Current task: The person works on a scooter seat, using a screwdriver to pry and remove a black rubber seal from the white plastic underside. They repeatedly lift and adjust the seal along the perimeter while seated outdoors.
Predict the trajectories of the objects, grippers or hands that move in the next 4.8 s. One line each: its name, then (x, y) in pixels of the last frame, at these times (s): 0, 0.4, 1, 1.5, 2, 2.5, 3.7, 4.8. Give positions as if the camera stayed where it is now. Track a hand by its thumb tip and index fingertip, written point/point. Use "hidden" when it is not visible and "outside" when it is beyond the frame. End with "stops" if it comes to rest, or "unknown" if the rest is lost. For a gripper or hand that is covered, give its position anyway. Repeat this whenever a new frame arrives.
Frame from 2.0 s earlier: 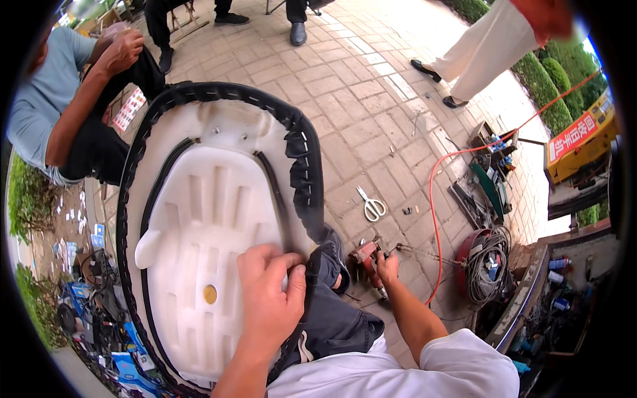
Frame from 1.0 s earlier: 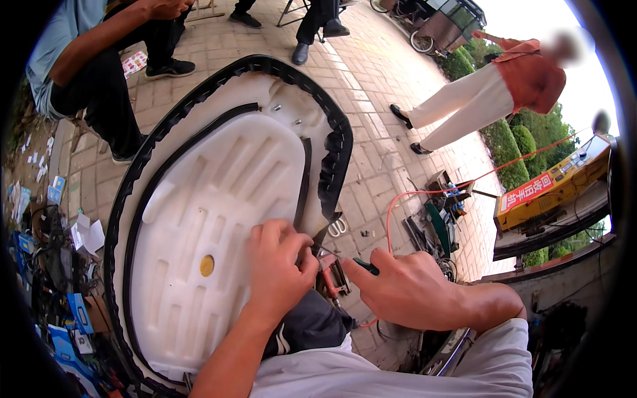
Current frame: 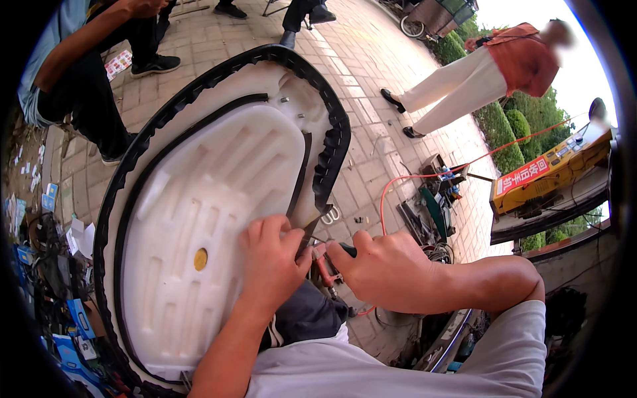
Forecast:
green-handled screwdriver: (340, 247) (367, 262) (358, 253) (362, 252) (365, 264) (358, 259) (361, 256) (359, 252)
left hand: (303, 253)/(298, 236) (309, 254)/(301, 235) (307, 254)/(295, 214) (303, 249)/(295, 209) (309, 252)/(309, 238) (311, 254)/(311, 241) (313, 252)/(310, 242) (309, 235)/(310, 230)
right hand: (358, 271)/(338, 244) (368, 283)/(348, 254) (366, 280)/(361, 256) (364, 272)/(352, 248) (363, 282)/(349, 257) (358, 276)/(347, 258) (365, 277)/(349, 251) (361, 261)/(349, 249)

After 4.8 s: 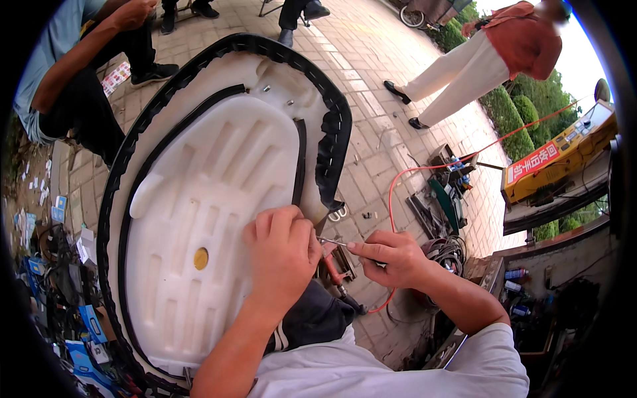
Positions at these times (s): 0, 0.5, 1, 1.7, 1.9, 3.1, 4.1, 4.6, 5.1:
scooter seat with white plastic underside and black cover: (220, 204) (211, 211) (211, 211) (195, 211) (191, 209) (183, 220) (187, 222) stops
green-handled screwdriver: (358, 250) (366, 267) (354, 253) (313, 223) (294, 222) (293, 241) (301, 269) (295, 281) (292, 266)
left hand: (305, 233)/(305, 228) (253, 222)/(256, 223) (249, 250)/(246, 235) (95, 284)/(73, 256) (105, 277)/(92, 259) (94, 257)/(88, 246) (228, 312)/(208, 290) (232, 308)/(214, 285) (253, 305)/(252, 286)
right hand: (361, 258)/(347, 247) (378, 280)/(359, 263) (372, 275)/(354, 255) (294, 229)/(298, 226) (275, 233)/(279, 210) (290, 256)/(296, 240) (314, 288)/(319, 284) (306, 293)/(310, 283) (307, 285)/(308, 276)

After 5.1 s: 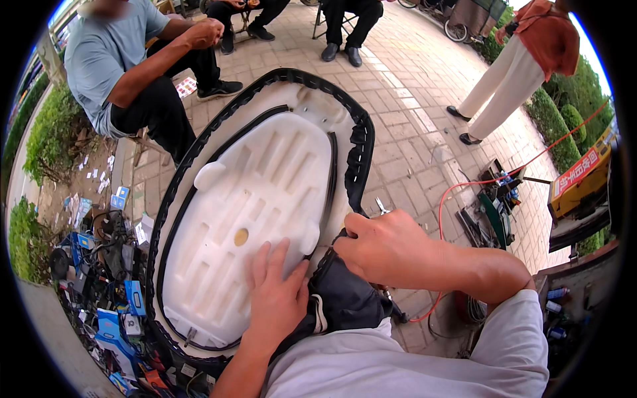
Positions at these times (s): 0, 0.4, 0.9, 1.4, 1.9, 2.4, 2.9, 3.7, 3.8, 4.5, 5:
scooter seat with white plastic underside and black cover: (257, 205) (257, 205) (258, 203) (257, 203) (257, 202) (258, 206) (259, 203) (264, 227) stops
green-handled screwdriver: (341, 242) (343, 248) (349, 240) (350, 240) (349, 232) (376, 227) (371, 174) (369, 273) (352, 278) (345, 278) (356, 274)
left hand: (302, 284)/(304, 266) (303, 284)/(305, 267) (300, 281)/(300, 268) (299, 281)/(298, 267) (299, 281)/(298, 267) (306, 263)/(292, 245) (311, 252)/(304, 231) (301, 295)/(293, 268) (305, 292)/(296, 266) (303, 287)/(298, 264) (304, 285)/(304, 269)
right hand: (353, 259)/(355, 252) (351, 262)/(352, 251) (358, 256)/(363, 249) (361, 259)/(365, 253) (355, 255)/(362, 249) (383, 236)/(388, 222) (356, 192)/(377, 166) (394, 286)/(378, 277) (383, 290)/(364, 283) (376, 294)/(368, 285) (384, 291)/(380, 284)

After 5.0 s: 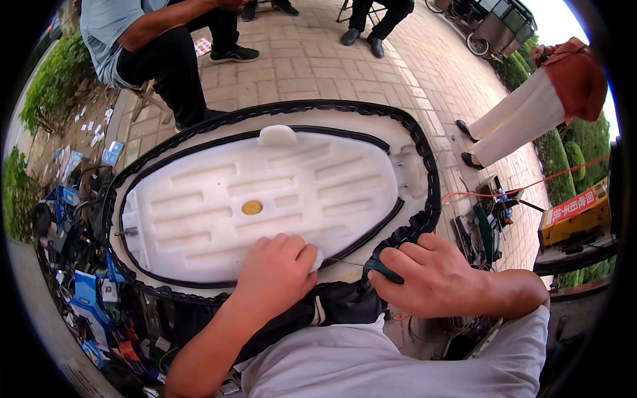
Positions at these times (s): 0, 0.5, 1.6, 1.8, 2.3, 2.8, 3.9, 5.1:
green-handled screwdriver: (370, 267) (367, 269) (365, 269) (362, 271) (365, 268) (363, 269) (369, 265) (374, 250)
right hand: (396, 288)/(394, 281) (395, 290)/(391, 280) (390, 292)/(391, 283) (388, 293)/(390, 284) (388, 293)/(397, 288) (387, 292)/(395, 287) (395, 286)/(405, 282) (388, 263)/(378, 250)

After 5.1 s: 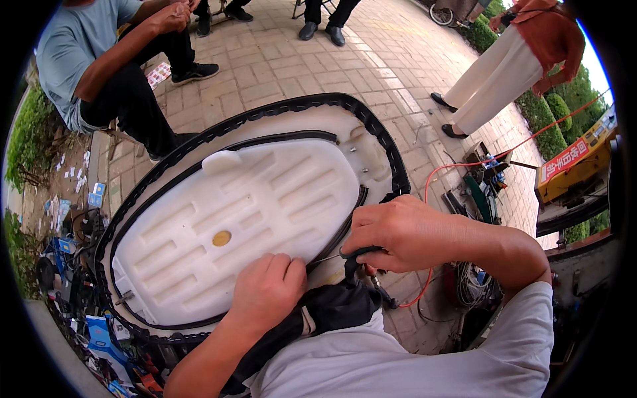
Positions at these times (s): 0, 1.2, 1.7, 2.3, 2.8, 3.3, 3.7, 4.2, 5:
green-handled screwdriver: (348, 253) (348, 254) (347, 258) (348, 269) (340, 270) (346, 276) (347, 283) (331, 277) (324, 277)
left hand: (292, 276)/(296, 268) (294, 277)/(299, 265) (295, 279)/(299, 267) (296, 287)/(300, 266) (298, 282)/(300, 262) (299, 290)/(302, 265) (298, 296)/(300, 277) (275, 294)/(283, 270) (271, 296)/(276, 277)
right hand: (366, 263)/(352, 252) (360, 261)/(358, 251) (360, 267)/(354, 255) (364, 277)/(353, 262) (361, 279)/(356, 269) (369, 286)/(359, 277) (374, 289)/(359, 282) (363, 292)/(349, 282) (350, 284)/(341, 278)

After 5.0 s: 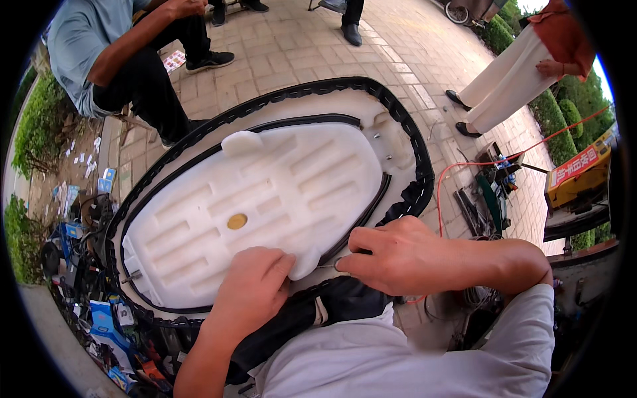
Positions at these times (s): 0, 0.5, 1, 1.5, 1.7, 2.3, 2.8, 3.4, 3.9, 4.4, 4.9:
scooter seat with white plastic underside and black cover: (263, 205) (263, 207) (263, 207) (264, 208) (263, 208) (263, 208) (264, 208) (263, 208) (243, 218) (254, 206) (263, 195)
green-handled screwdriver: (340, 265) (340, 264) (341, 266) (343, 269) (340, 267) (338, 266) (336, 270) (331, 286) (309, 291) (342, 154) (380, 153)
left hand: (283, 284)/(290, 264) (295, 304)/(289, 286) (296, 305)/(292, 286) (297, 309)/(295, 287) (297, 309)/(294, 288) (297, 306)/(290, 286) (294, 305)/(288, 286) (294, 311)/(286, 289) (258, 296)/(250, 294) unknown
right hand: (366, 273)/(357, 267) (363, 273)/(355, 267) (362, 276)/(349, 262) (363, 278)/(354, 267) (366, 280)/(362, 273) (361, 276)/(359, 269) (355, 277)/(345, 270) (362, 304)/(356, 292) (336, 301)/(316, 292) (332, 192)/(341, 149) (384, 162)/(372, 155)

